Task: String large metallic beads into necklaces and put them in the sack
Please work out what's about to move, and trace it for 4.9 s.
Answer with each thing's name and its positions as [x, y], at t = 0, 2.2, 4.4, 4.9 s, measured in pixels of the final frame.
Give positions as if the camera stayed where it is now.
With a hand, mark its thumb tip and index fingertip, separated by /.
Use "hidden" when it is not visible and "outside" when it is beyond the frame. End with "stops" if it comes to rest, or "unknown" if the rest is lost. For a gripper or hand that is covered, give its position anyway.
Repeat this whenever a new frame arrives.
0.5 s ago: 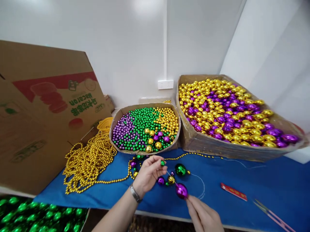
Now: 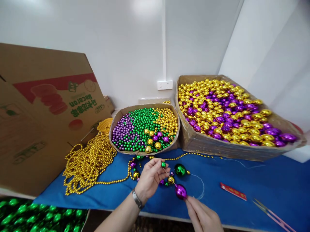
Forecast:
small green bead: [164, 165] [175, 186] hidden hidden
left hand: [161, 161]/[163, 161] [156, 159]/[161, 159] [132, 137]/[134, 136] [135, 137]/[135, 134]

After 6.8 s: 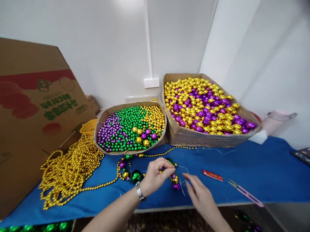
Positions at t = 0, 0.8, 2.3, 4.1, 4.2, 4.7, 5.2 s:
long beading needle: [183, 168] hidden [217, 149] hidden hidden hidden [163, 184]
multicolored bead necklace: [137, 176] [137, 177] [128, 171] stops
large purple bead: [176, 186] hidden [153, 168] stops
large gold bead: [174, 179] hidden [164, 168] stops
extra-large green bead: hidden hidden hidden outside outside [113, 198] [138, 175]
left hand: [174, 169]/[175, 171] [200, 203]/[200, 179] [144, 154]/[146, 146] outside outside [116, 202]/[118, 187] [130, 167]/[138, 163]
right hand: [187, 182]/[181, 174] [218, 161]/[208, 158] [214, 165]/[209, 162] unknown

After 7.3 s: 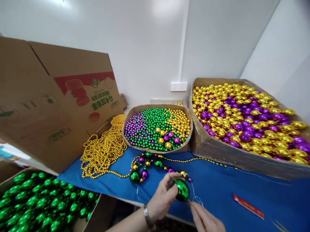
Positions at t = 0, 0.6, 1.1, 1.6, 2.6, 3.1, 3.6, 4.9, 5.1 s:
long beading needle: [189, 201] [191, 183] [193, 170] [192, 173] [205, 180] [204, 173] [192, 176] [194, 170] [191, 170]
extra-large green bead: [181, 190] [209, 190] [234, 189] [228, 191] [236, 198] [244, 204] [227, 221] stops
small gold bead: hidden hidden [186, 154] [188, 162] hidden hidden [209, 221] stops
large purple bead: hidden hidden hidden hidden hidden hidden [181, 159] [205, 185] [202, 185]
left hand: [176, 182]/[178, 175] [180, 130]/[181, 131] [184, 151]/[187, 151] [187, 160]/[189, 160] [205, 172]/[207, 172] [180, 142]/[183, 139] [181, 159]/[183, 153] [172, 153]/[172, 150] [164, 149]/[164, 149]

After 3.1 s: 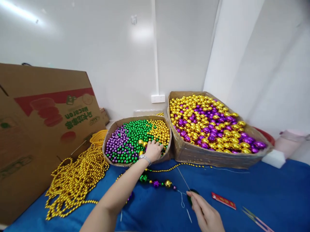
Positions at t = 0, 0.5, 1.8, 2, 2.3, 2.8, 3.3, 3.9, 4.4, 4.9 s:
long beading needle: [184, 179] [173, 183] [175, 177] [172, 178] [172, 179] [168, 180] [171, 181] [168, 177] [168, 181] [168, 180]
extra-large green bead: [193, 197] [177, 213] stops
large purple bead: hidden [160, 168] [185, 190] [182, 191] [181, 191] [178, 192] [180, 192] [179, 192] stops
small green bead: hidden hidden hidden hidden hidden [158, 166] [169, 177] [172, 183] stops
large gold bead: hidden hidden hidden hidden hidden hidden [151, 156] [156, 160] [158, 167] [159, 168]
left hand: [162, 152]/[164, 148] [160, 168]/[162, 162] [153, 164]/[154, 161] [147, 161]/[148, 161] [150, 160]/[150, 159] [157, 165]/[158, 163] [159, 165]/[160, 160] [156, 159]/[156, 155] [157, 163]/[157, 160] [160, 166]/[159, 163]
right hand: [193, 200]/[187, 192] [190, 210]/[183, 200] [193, 205]/[187, 196] [191, 205]/[185, 196] [191, 206]/[184, 197] [188, 206]/[181, 197] [189, 206]/[184, 197] [188, 207]/[182, 198] stops

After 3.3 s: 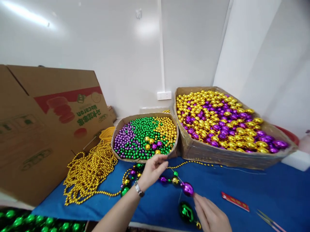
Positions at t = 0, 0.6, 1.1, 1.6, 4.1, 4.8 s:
long beading needle: [178, 178] [175, 174] [175, 177] [175, 177] hidden [166, 168]
small green bead: [176, 174] [180, 180] [178, 182] [178, 181] hidden [178, 182]
large gold bead: [158, 153] [163, 157] [165, 163] [166, 164] hidden [171, 175]
left hand: [166, 161]/[167, 157] [163, 156]/[163, 151] [164, 160]/[164, 157] [167, 163]/[166, 159] [137, 144]/[136, 143] [159, 160]/[162, 160]

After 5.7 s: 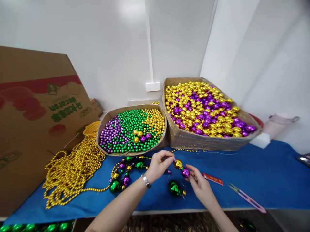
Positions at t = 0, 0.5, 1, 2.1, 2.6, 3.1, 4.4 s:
long beading needle: [174, 159] [201, 150] hidden hidden hidden hidden hidden
large purple bead: [186, 173] [192, 189] [192, 189] [192, 189] [192, 189] hidden hidden
small green bead: [182, 169] [186, 182] [186, 182] [186, 182] [186, 182] hidden hidden
large gold bead: [178, 164] [181, 174] [181, 174] [181, 174] [185, 174] [175, 177] hidden
small purple bead: [174, 159] [189, 176] hidden hidden [191, 169] hidden [190, 170]
left hand: [174, 157]/[174, 157] [195, 150]/[196, 152] [191, 164]/[199, 158] [171, 171]/[174, 176] [167, 171]/[170, 169] [166, 171]/[168, 173] [171, 179]/[172, 180]
right hand: [189, 173]/[185, 166] [195, 168]/[189, 162] [198, 168]/[192, 166] [187, 164]/[185, 165] [190, 155]/[187, 158] [180, 174]/[176, 162] [178, 177]/[174, 163]

